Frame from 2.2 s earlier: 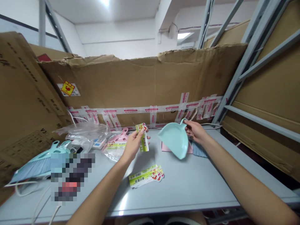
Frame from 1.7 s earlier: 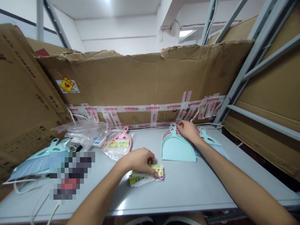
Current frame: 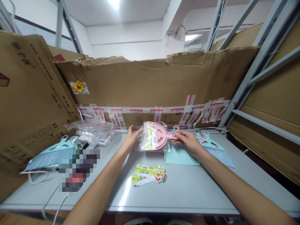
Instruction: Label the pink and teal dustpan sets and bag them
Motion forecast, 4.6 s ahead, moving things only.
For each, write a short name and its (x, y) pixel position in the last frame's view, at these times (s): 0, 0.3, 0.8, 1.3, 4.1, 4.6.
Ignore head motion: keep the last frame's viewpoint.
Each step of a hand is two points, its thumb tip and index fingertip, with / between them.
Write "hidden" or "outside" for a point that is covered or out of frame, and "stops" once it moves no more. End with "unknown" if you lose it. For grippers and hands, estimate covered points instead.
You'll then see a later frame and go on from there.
pink dustpan: (155, 136) (154, 136) (152, 139) (156, 138) (153, 138) (165, 130)
pink brush with white bristles: (156, 136) (156, 136) (154, 138) (157, 137) (154, 138) (165, 130)
green and white label card: (150, 137) (149, 137) (149, 140) (151, 139) hidden (149, 163)
left hand: (143, 129)/(135, 124) (151, 135)/(149, 131) (150, 136)/(151, 135) (150, 132)/(154, 132) unknown
right hand: (174, 134)/(174, 134) (172, 135)/(174, 135) (172, 135)/(172, 135) (178, 128)/(172, 133) (163, 130)/(165, 128) (175, 121)/(177, 121)

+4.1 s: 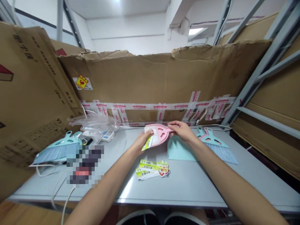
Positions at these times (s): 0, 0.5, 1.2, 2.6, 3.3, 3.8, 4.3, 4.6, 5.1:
teal dustpan: (182, 149) (182, 149) (182, 149) (182, 149) (182, 149) (176, 132) hidden hidden hidden
pink dustpan: (157, 134) (168, 126) (160, 135) (165, 131) (187, 151) (185, 148) (184, 142) stops
pink brush with white bristles: (158, 134) (169, 126) (162, 132) (226, 149) stops
pile of green and white label cards: (153, 170) (153, 170) (153, 170) (153, 170) (153, 170) (153, 170) (155, 168) (153, 166) (131, 145)
right hand: (166, 126)/(169, 125) (178, 118)/(180, 117) (172, 127)/(173, 124) (206, 123)/(204, 123) (181, 129)/(180, 124) (182, 136)/(180, 123) (184, 130)/(185, 121) (183, 132)/(185, 123) (183, 132)/(184, 128)

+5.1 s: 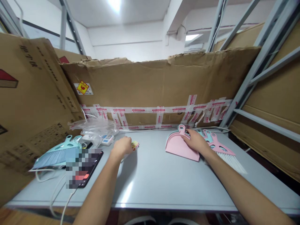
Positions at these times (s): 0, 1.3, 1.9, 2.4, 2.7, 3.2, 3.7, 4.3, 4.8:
teal dustpan: hidden (164, 136) (156, 133) stops
pink dustpan: (182, 146) (158, 147) (158, 150) (158, 150) (158, 150) (158, 149) (167, 159) (172, 162) (171, 162)
pink brush with white bristles: (224, 152) (211, 154) (205, 149) (206, 147) (207, 149) (205, 147) (191, 164) (171, 160) (170, 160)
teal brush with blue bristles: (209, 137) (204, 148) (203, 146) (216, 146) stops
left hand: (135, 148)/(129, 144) (149, 137)/(149, 129) (151, 137)/(151, 131) (146, 133)/(148, 130) (151, 138)/(150, 138) (151, 140)/(150, 143) (164, 148)/(167, 145) (171, 150)/(169, 144) (170, 148)/(171, 148)
right hand: (182, 135)/(183, 130) (195, 129)/(199, 123) (192, 132)/(187, 129) (204, 125)/(202, 124) (195, 131)/(198, 131) (194, 129)/(197, 131) (184, 136)/(179, 135) (170, 135)/(170, 134) (171, 135)/(169, 132)

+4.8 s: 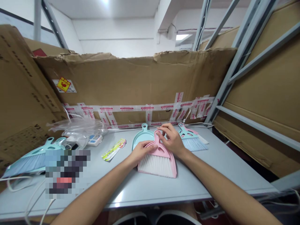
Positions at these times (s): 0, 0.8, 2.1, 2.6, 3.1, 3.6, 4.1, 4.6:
pink dustpan: (158, 159) (149, 149) (150, 151) (151, 153) (152, 154) (153, 155) (190, 129) (202, 138)
pink brush with white bristles: (157, 157) (148, 149) (149, 151) (151, 152) (151, 153) (153, 153) (190, 128) (202, 137)
teal brush with blue bristles: (191, 139) (191, 139) (191, 139) (186, 143) (184, 148) (181, 154) stops
left hand: (158, 145)/(159, 145) (150, 137)/(150, 138) (150, 138)/(147, 142) (149, 141)/(149, 143) (151, 142)/(148, 145) (150, 140)/(147, 144) (147, 133)/(151, 134) (142, 132)/(143, 134)
right hand: (158, 133)/(156, 130) (150, 142)/(149, 139) (151, 140)/(150, 138) (176, 127)/(184, 124) unknown

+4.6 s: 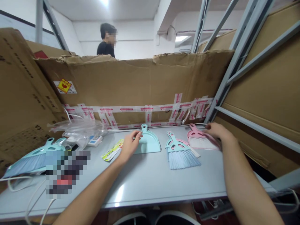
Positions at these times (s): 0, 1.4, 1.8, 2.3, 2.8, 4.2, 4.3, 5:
teal dustpan: (148, 141) (150, 140) (163, 151) (161, 154) (155, 150) (195, 133) (197, 131) (179, 138)
teal brush with blue bristles: (180, 154) (187, 156) (162, 153) (160, 155) (155, 150) (194, 132) (196, 130) (178, 138)
pink brush with white bristles: (193, 151) (193, 151) (193, 151) (193, 151) (193, 151) (193, 151) (193, 151) (174, 165)
teal brush with blue bristles: hidden (169, 152) (169, 152) (169, 152) (169, 152) (169, 152) (169, 152) (159, 171)
left hand: (141, 133)/(143, 134) (140, 131)/(142, 130) (153, 140)/(156, 136) (157, 145)/(158, 144) (152, 141)/(153, 138) (156, 154)/(160, 147) (158, 158)/(163, 149) (164, 173)/(169, 156)
right hand: (200, 131)/(203, 131) (174, 130)/(173, 132) (164, 134)/(165, 131) (161, 130)/(161, 127) (152, 141)/(155, 142) (192, 124)/(193, 124) (196, 123)/(197, 123) (179, 130)/(179, 130)

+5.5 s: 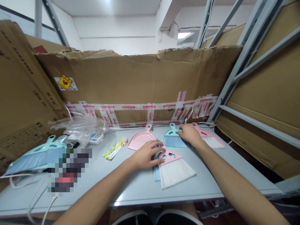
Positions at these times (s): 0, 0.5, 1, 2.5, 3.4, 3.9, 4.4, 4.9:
pink dustpan: (142, 139) (145, 142) (140, 142) (140, 131) (150, 140) (157, 147) (154, 150) (153, 152)
pink brush with white bristles: (172, 164) (172, 165) (174, 166) (174, 167) (159, 142) (156, 146) (153, 149) (152, 151)
left hand: (164, 162)/(168, 152) (137, 137)/(139, 130) (129, 140)/(130, 138) (129, 125)/(129, 124) (146, 133)/(149, 130) (154, 138)/(155, 134) (152, 136)/(154, 138) (152, 138)/(152, 143)
right hand: (177, 131)/(179, 131) (160, 145)/(158, 143) (162, 147)/(158, 145) (172, 155)/(163, 149) (161, 134)/(160, 132) (159, 135)/(158, 131) (154, 139)/(153, 139) (154, 141)/(153, 141)

